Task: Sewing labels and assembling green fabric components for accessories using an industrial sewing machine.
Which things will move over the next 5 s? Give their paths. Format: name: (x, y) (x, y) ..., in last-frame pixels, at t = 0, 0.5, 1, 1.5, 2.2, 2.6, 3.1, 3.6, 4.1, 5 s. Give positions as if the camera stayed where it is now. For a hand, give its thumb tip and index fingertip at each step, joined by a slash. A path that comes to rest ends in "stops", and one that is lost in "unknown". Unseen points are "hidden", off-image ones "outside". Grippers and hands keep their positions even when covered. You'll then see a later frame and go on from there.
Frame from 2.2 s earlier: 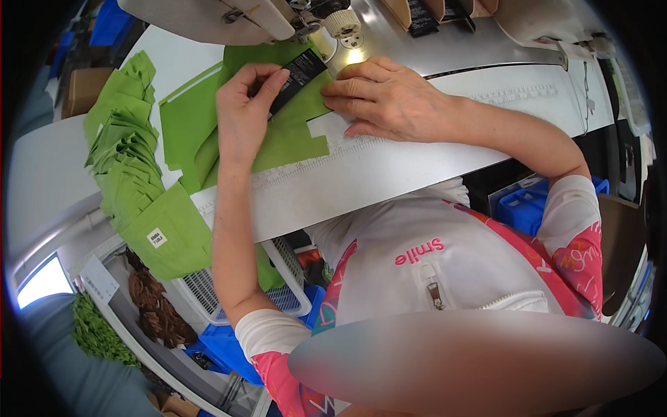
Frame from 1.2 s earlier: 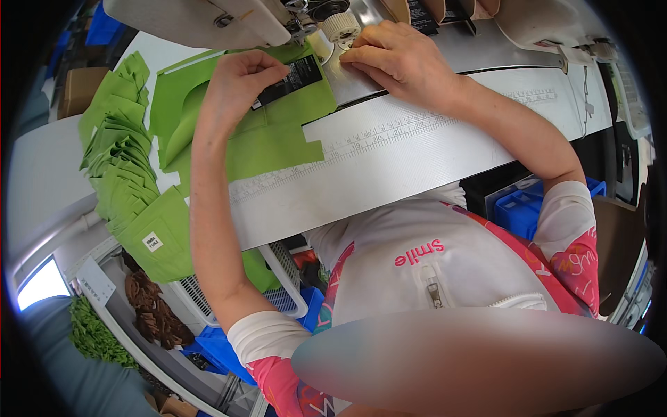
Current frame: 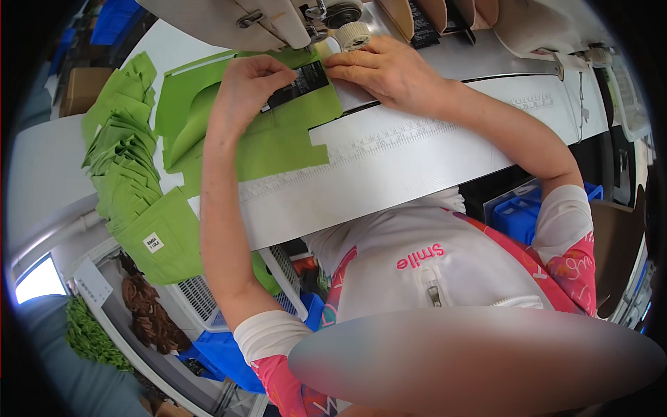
green fabric pouch lining with white strip: (248, 119) (248, 120) (249, 119) (253, 120) (254, 123) (251, 123) (252, 122) (253, 120) (248, 123) (220, 92)
left hand: (292, 74)/(288, 77) (292, 73)/(288, 77) (284, 69)/(276, 70) (264, 76)/(263, 64) (275, 88)/(290, 69) (306, 133)/(318, 118) (312, 129)/(320, 118) (314, 125)/(320, 118) (315, 128)/(322, 118) (297, 63)/(300, 52)
right hand: (357, 79)/(334, 70) (358, 80)/(332, 70) (359, 82)/(329, 72) (354, 81)/(330, 72) (353, 80)/(326, 73) (352, 80)/(328, 73) (351, 82)/(328, 73) (353, 82)/(328, 73) (366, 99)/(338, 96) (361, 65)/(347, 53)

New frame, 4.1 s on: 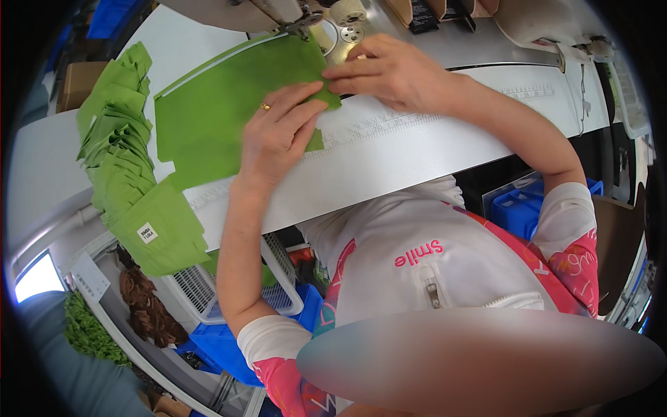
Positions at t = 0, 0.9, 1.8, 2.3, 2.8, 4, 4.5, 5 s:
green fabric pouch lining with white strip: (243, 107) (215, 77) (235, 99) (258, 153) (270, 156) (264, 149) (329, 192) (389, 182)
left hand: (312, 113)/(319, 102) (294, 47)/(298, 37) (218, 104)/(214, 85) (227, 181)/(213, 170) (273, 246)/(234, 212) (277, 92)/(265, 58) (337, 138)/(328, 128) (373, 166)/(360, 135)
right hand: (365, 83)/(336, 80) (360, 50)/(345, 38) (359, 45)/(347, 35) (358, 49)/(343, 36) (341, 197)/(305, 189) (377, 128)/(364, 114) (375, 121)/(368, 113) (373, 153)/(374, 139)

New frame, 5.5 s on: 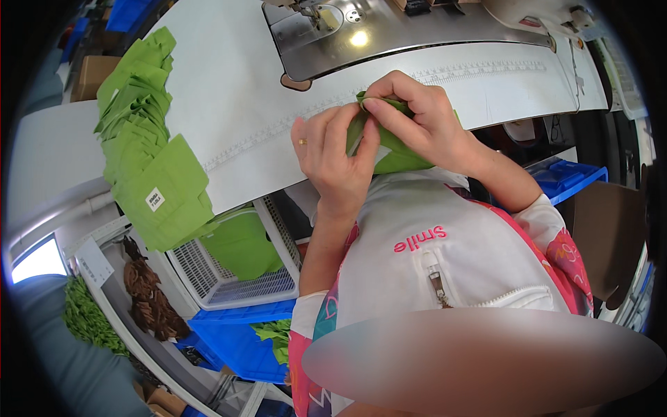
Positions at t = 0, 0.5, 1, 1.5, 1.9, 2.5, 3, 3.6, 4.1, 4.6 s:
green fabric pouch lining with white strip: (392, 146) (398, 146) (391, 140) (382, 138) (395, 145) (397, 143) (399, 139) (403, 139) (410, 137) (411, 137)
left hand: (368, 117)/(355, 106) (375, 120)/(364, 113) (367, 102)/(365, 94) (381, 88)/(374, 76) (379, 119)/(372, 109) (376, 128)/(370, 115) (373, 127)/(371, 114) (373, 127)/(370, 117) (381, 132)/(378, 119) (380, 128)/(379, 117)
right hand: (369, 109)/(370, 103) (378, 104)/(375, 103) (374, 97)/(364, 87) (388, 71)/(387, 65) (388, 109)/(385, 104) (396, 120)/(396, 117) (395, 116)/(404, 118) (398, 115)/(396, 117) (402, 111)/(398, 112) (406, 110)/(402, 113)

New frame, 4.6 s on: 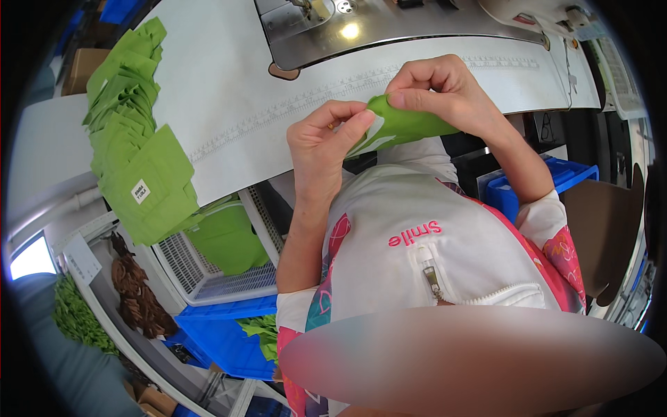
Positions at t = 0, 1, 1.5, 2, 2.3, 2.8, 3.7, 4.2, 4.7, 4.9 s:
green fabric pouch lining with white strip: (398, 126) (252, 103) (252, 99) (255, 98) (258, 87) (258, 84) (256, 85) (252, 78) stops
left hand: (368, 117)/(366, 106) (304, 36)/(301, 32) (305, 34)/(299, 34) (301, 35)/(293, 36) (299, 23)/(292, 24) (301, 18)/(292, 9) (298, 15)/(290, 7) (291, 32)/(290, 18) (284, 40)/(302, 23) (305, 60)/(309, 37)
right hand: (394, 99)/(390, 102) (338, 58)/(328, 49) (338, 52)/(326, 42) (338, 51)/(325, 39) (334, 42)/(336, 37) (333, 36)/(339, 35) (333, 30)/(316, 22) (338, 50)/(336, 42) (335, 50)/(321, 41) (333, 45)/(330, 40)

